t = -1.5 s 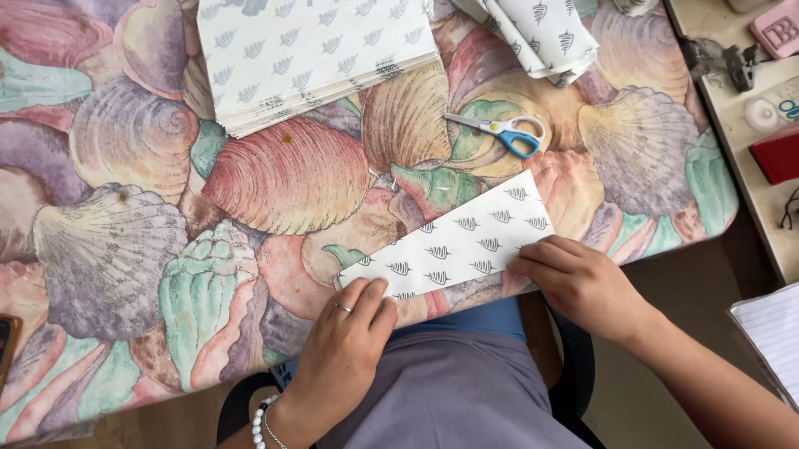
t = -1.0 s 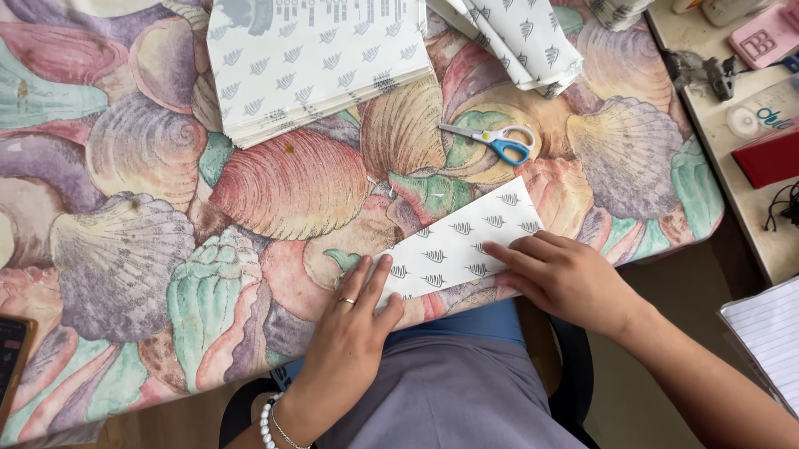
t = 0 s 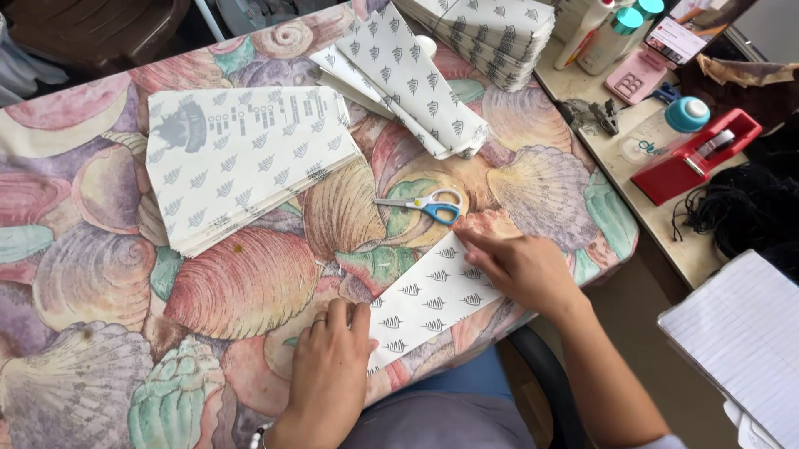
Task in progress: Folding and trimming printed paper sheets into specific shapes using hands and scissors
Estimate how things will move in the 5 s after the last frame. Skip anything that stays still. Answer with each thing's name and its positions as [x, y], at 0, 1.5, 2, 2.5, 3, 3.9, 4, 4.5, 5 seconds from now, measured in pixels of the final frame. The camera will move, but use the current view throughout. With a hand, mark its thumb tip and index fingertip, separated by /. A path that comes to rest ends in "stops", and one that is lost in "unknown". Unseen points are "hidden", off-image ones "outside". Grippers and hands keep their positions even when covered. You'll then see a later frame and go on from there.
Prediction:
folded leaf-print paper sheet: [427, 299] [394, 88] stops
leaf-print paper sheet with logo: [250, 156] [250, 156] [243, 141] [257, 142] [253, 144] [256, 141] [256, 140] [213, 214] [291, 304]
left hand: [375, 342]/[362, 316] [127, 160]/[120, 166] [94, 144]/[98, 154] [224, 235]/[205, 216] [199, 222]/[205, 220] [207, 214]/[204, 207] [203, 206]/[199, 201] [213, 216]/[183, 217] [226, 342]/[210, 339]
right hand: [469, 256]/[460, 229] [252, 221]/[221, 174] [250, 194]/[234, 183] [255, 179]/[242, 154] [239, 206]/[239, 202] [248, 189]/[245, 181] [246, 188]/[244, 183] [243, 198]/[195, 141] [375, 273]/[367, 230]

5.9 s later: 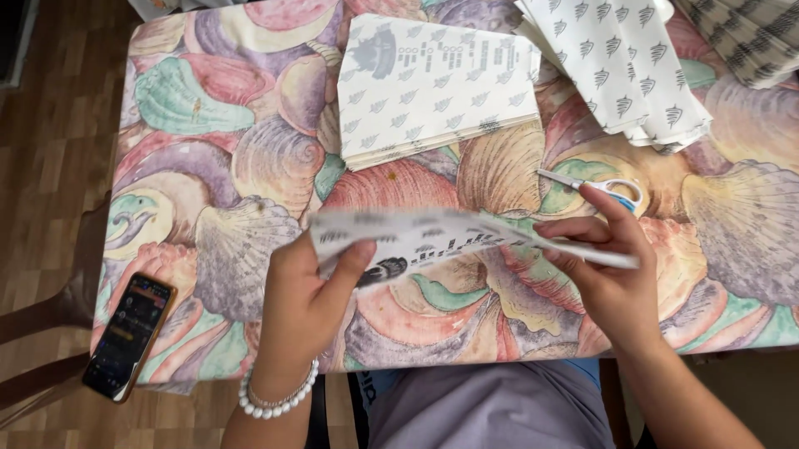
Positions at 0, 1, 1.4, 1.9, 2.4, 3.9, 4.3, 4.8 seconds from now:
leaf-print paper sheet with logo: [443, 243] [466, 236] [450, 276] [479, 326] [474, 315] [481, 316] stops
blue and white scissors: [592, 188] [592, 188] [592, 188] [589, 188] [550, 233] [502, 261] [517, 258] [523, 265]
left hand: [366, 248]/[371, 235] [372, 248]/[371, 236] [367, 253]/[357, 220] [403, 284]/[411, 263] [414, 289]/[412, 294] [429, 325]/[427, 263] [441, 255]/[439, 270] [450, 251]/[459, 240]
right hand: [549, 253]/[581, 188] [549, 250]/[573, 220] [617, 212]/[619, 186] [622, 207]/[602, 176] [576, 239]/[557, 233] [510, 285]/[503, 249] [529, 289]/[514, 250] [542, 285]/[513, 254]

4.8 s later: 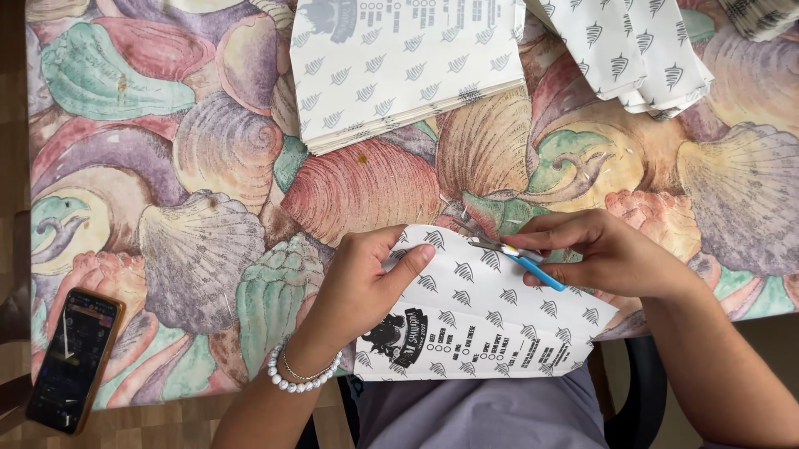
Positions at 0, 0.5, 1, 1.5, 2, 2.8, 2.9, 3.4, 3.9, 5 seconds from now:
leaf-print paper sheet with logo: [472, 312] [471, 313] [470, 312] [474, 310] [476, 313] [482, 313] [481, 313] [482, 315] [485, 313] [458, 220]
blue and white scissors: [512, 253] [510, 258] [509, 260] [511, 263] [513, 269] [518, 275] [518, 276] [515, 273] [575, 170] [584, 172]
left hand: [431, 247]/[440, 231] [434, 248]/[444, 226] [434, 251]/[444, 241] [433, 252]/[436, 257] [434, 255]/[439, 257] [433, 263]/[412, 288] [433, 264]/[404, 290] [433, 265]/[398, 291] [423, 263]/[420, 270] [351, 243]/[354, 222]
right hand: [533, 274]/[500, 242] [535, 273]/[498, 251] [532, 276]/[498, 252] [533, 277]/[498, 255] [529, 293]/[492, 263] [537, 291]/[499, 273] [540, 285]/[500, 271] [534, 296]/[497, 267] [622, 191]/[593, 185] [576, 220]/[609, 182]

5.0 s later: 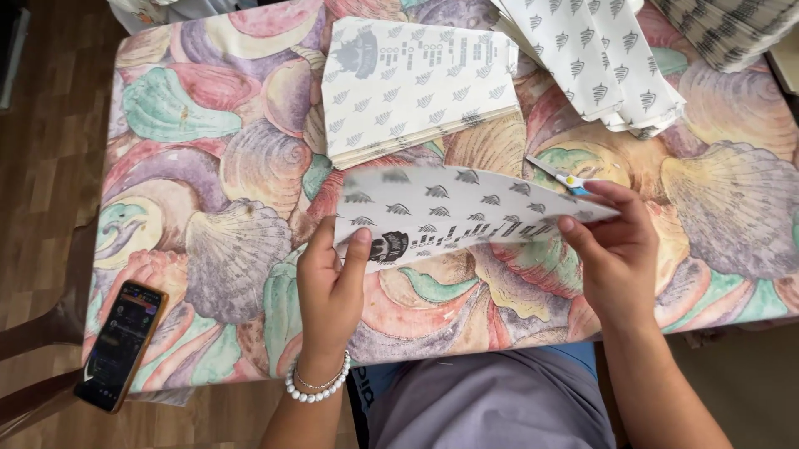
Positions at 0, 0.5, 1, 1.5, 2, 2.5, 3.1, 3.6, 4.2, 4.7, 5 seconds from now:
leaf-print paper sheet with logo: [456, 218] [465, 302] [480, 275] [478, 271] [434, 248] [457, 258] [470, 257] [474, 248] [472, 232] [435, 275] [443, 277]
left hand: [363, 230]/[366, 216] [368, 278]/[350, 253] [397, 260]/[376, 208] [390, 266]/[389, 232] [374, 262]/[382, 233] [349, 264]/[359, 251] [355, 263]/[371, 251] [359, 264]/[367, 253] [354, 254]/[365, 246] [403, 209]/[408, 202] [415, 208]/[416, 207]
right hand: [563, 222]/[590, 189] [608, 249]/[619, 250] [612, 274]/[587, 287] [604, 266]/[598, 240] [552, 282]/[555, 171] [557, 260]/[570, 194] [579, 267]/[642, 204] [570, 260]/[626, 193] [578, 260]/[622, 206] [615, 211]/[607, 192] [594, 197]/[580, 177]

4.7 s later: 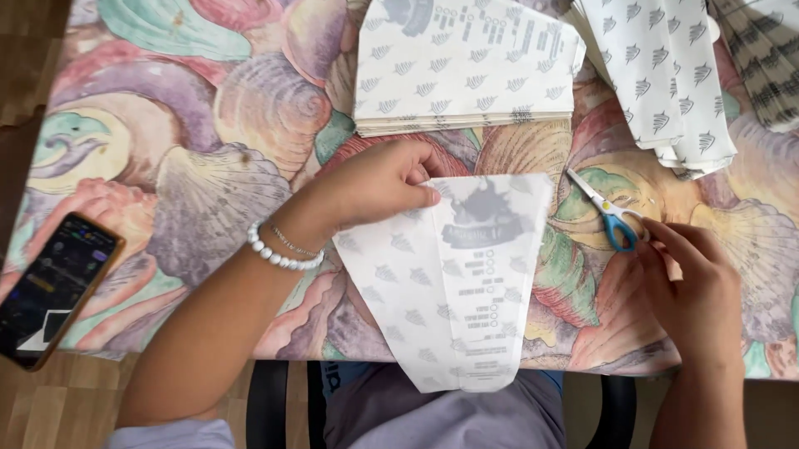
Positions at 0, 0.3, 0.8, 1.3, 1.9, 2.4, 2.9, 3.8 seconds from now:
blue and white scissors: [607, 208] [609, 205] [625, 214] [520, 182] [498, 191] [503, 197] [500, 200] [511, 206]
left hand: [436, 197]/[441, 189] [440, 196]/[440, 195] [442, 205]/[441, 194] [441, 209]/[442, 200] [439, 207]/[442, 194] [437, 212]/[444, 204] [437, 214]/[451, 203] [445, 224]/[456, 217]
right hand: [647, 245]/[645, 224] [627, 226]/[619, 201] [653, 227]/[623, 207] [553, 197]/[509, 174] [527, 200]/[486, 190] [534, 203]/[493, 192] [532, 203]/[491, 198] [543, 206]/[500, 202]

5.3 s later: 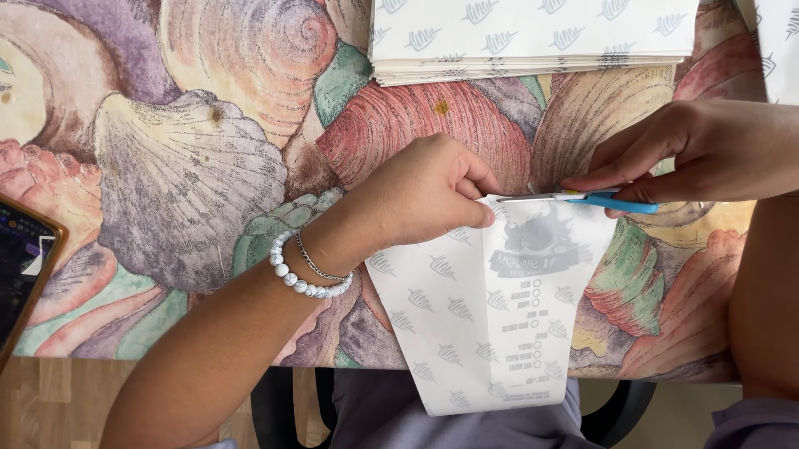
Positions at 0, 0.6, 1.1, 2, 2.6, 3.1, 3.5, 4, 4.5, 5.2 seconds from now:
leaf-print paper sheet with logo: [492, 303] [493, 303] [499, 306] [496, 305] [497, 306] [497, 307] [496, 307] [491, 305] [507, 318] [341, 208]
blue and white scissors: [574, 197] [574, 198] [574, 205] [563, 206] [563, 208] [558, 210] [560, 209] [608, 176] [759, 191] outside
left hand: [487, 221]/[504, 207] [490, 222]/[507, 203] [495, 230]/[508, 212] [493, 231]/[508, 216] [493, 233]/[508, 216] [493, 234]/[506, 214] [495, 235]/[510, 200] [493, 231]/[510, 206] [490, 255]/[495, 253] [164, 387]/[118, 314]
right hand: [622, 204]/[562, 193] [620, 207]/[559, 195] [621, 212]/[562, 201] [606, 217]/[545, 202] [605, 218]/[546, 201] [602, 218]/[542, 208] [604, 215]/[544, 204] [643, 183]/[588, 161] [787, 219]/[784, 185] outside

